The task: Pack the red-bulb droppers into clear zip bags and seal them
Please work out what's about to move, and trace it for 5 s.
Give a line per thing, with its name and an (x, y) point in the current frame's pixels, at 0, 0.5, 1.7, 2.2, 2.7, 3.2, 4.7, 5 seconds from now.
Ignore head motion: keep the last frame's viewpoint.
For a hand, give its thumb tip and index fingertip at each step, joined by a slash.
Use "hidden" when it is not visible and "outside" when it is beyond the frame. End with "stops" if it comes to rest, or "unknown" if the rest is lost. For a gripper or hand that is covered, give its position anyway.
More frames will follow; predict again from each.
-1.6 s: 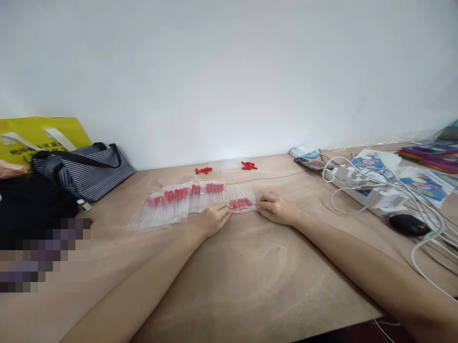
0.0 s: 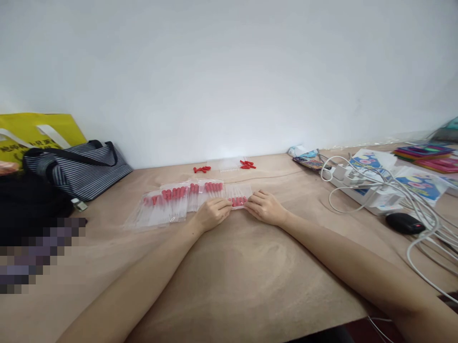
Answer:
clear zip bag of red-bulb droppers: (238, 195) (235, 195) (261, 191) stops
clear zip bag of red-bulb droppers: (214, 192) (214, 192) (214, 192) (214, 194) (215, 179) (216, 189) (222, 200) (222, 201)
left hand: (232, 209)/(233, 211) (232, 208)/(234, 208) (202, 184)/(202, 179) (206, 179)/(204, 181) (207, 161)/(205, 164) (220, 194)/(218, 186) (228, 214)/(229, 215) (229, 215)/(228, 215)
right hand: (246, 207)/(247, 209) (235, 207)/(238, 210) (271, 199)/(273, 193) (264, 203)/(256, 196) (237, 182)/(241, 173) (233, 189)/(231, 189) (234, 213)/(236, 215) (234, 213)/(236, 215)

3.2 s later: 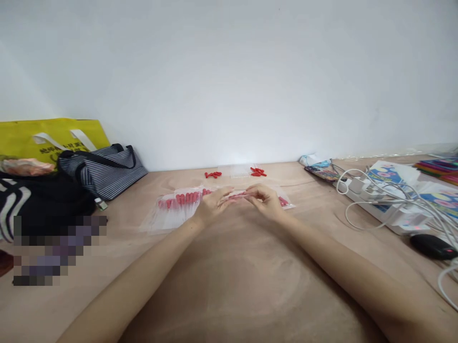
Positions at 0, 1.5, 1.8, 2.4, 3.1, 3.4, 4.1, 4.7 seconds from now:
clear zip bag of red-bulb droppers: (235, 198) (238, 208) (238, 209) (239, 209) (239, 206) (238, 206) (237, 206) (240, 205)
left hand: (234, 201)/(233, 193) (242, 222)/(242, 223) (242, 223)/(241, 223) (242, 223)/(242, 224) (236, 218)/(238, 218) (237, 219)/(239, 217) (239, 220)/(241, 221) (230, 218)/(232, 219)
right hand: (247, 197)/(245, 196) (247, 221)/(249, 223) (247, 220)/(248, 223) (245, 221)/(248, 223) (250, 217)/(246, 218) (252, 215)/(247, 217) (244, 220)/(240, 219) (256, 214)/(253, 217)

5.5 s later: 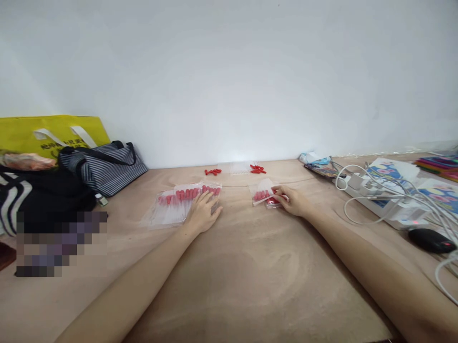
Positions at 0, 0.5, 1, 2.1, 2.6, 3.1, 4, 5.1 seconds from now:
clear zip bag of red-bulb droppers: (213, 192) (213, 192) hidden (235, 214) (239, 212) (236, 207) (235, 207) (235, 211)
left hand: (220, 207)/(219, 199) (216, 202)/(212, 192) unknown
right hand: (276, 196)/(277, 199) (273, 199)/(267, 192) (276, 195)/(270, 187) (256, 223)/(250, 220) (256, 223)/(255, 226) (250, 220)/(250, 222) (247, 220)/(247, 221) (253, 218)/(251, 222)

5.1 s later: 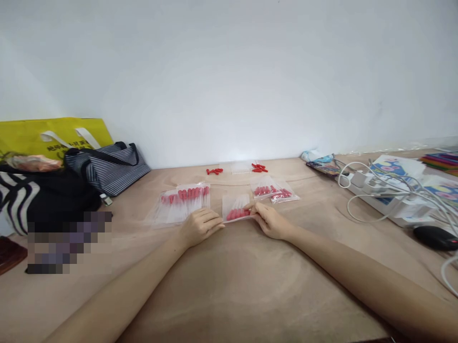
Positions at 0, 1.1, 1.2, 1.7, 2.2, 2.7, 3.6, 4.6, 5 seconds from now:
clear zip bag of red-bulb droppers: (237, 209) (251, 190) stops
clear zip bag of red-bulb droppers: (189, 202) (189, 201) (189, 201) (228, 197) (228, 220) (229, 218) (225, 212) (226, 209) (227, 209)
right hand: (255, 216)/(253, 221) (266, 204)/(264, 198) (265, 206)/(263, 200) (237, 204)/(238, 201) (250, 227)/(238, 217) (251, 239)/(243, 231) (243, 223)/(245, 225) (241, 222)/(242, 224) (241, 220)/(243, 221)

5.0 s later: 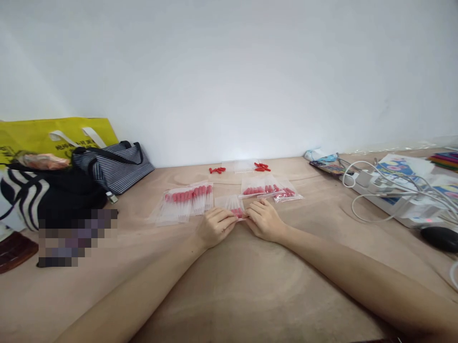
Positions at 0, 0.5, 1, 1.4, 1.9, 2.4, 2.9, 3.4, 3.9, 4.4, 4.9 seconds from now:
clear zip bag of red-bulb droppers: (230, 207) (230, 207) (232, 208) (229, 209) (227, 209) (238, 181) (239, 186) stops
clear zip bag of red-bulb droppers: (180, 205) (180, 205) (180, 205) (180, 205) (180, 205) (180, 205) (173, 202) (173, 201) (247, 230) (243, 221) (243, 221)
left hand: (236, 222)/(238, 222) (236, 221)/(237, 222) (224, 220)/(225, 222) (215, 221)/(217, 224) (209, 213)/(209, 213) (201, 202)/(195, 197) (187, 202)/(181, 186) (180, 193)/(183, 185) (238, 217)/(249, 215) (232, 229)/(234, 229) (229, 226)/(230, 227)
right hand: (244, 218)/(246, 219) (242, 219)/(244, 222) (245, 217)/(246, 221) (243, 217)/(244, 220) (241, 214)/(238, 216) (245, 189)/(241, 188) (250, 200)/(246, 198) (265, 215)/(263, 216) (260, 223)/(254, 214) (257, 224)/(258, 227) (257, 225)/(257, 227)

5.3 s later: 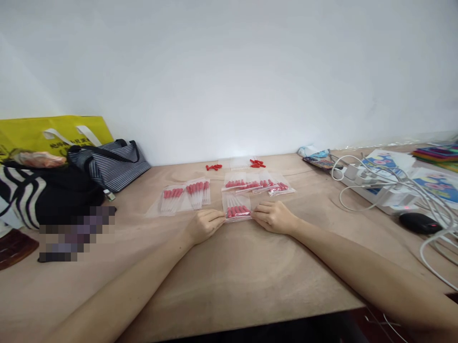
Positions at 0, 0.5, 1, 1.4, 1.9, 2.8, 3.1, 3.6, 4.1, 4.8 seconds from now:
clear zip bag of red-bulb droppers: (237, 206) (237, 206) (237, 205) (236, 204) (234, 203) (235, 204) (230, 202) (233, 204) (235, 205) (263, 180)
left hand: (225, 220)/(227, 222) (224, 218)/(226, 221) (226, 218)/(228, 219) (231, 218)/(234, 217) (235, 217)/(238, 216) (227, 217)/(230, 217) (213, 213)/(219, 212) (227, 218)/(228, 218) (228, 220)/(223, 222) (202, 204)/(195, 191)
right hand: (254, 217)/(254, 220) (253, 216)/(254, 219) (249, 215)/(251, 218) (247, 215)/(247, 218) (245, 215)/(246, 216) (247, 216)/(248, 218) (254, 212)/(256, 215) (240, 218)/(238, 217) (241, 219)/(243, 222) (272, 184)/(274, 188)

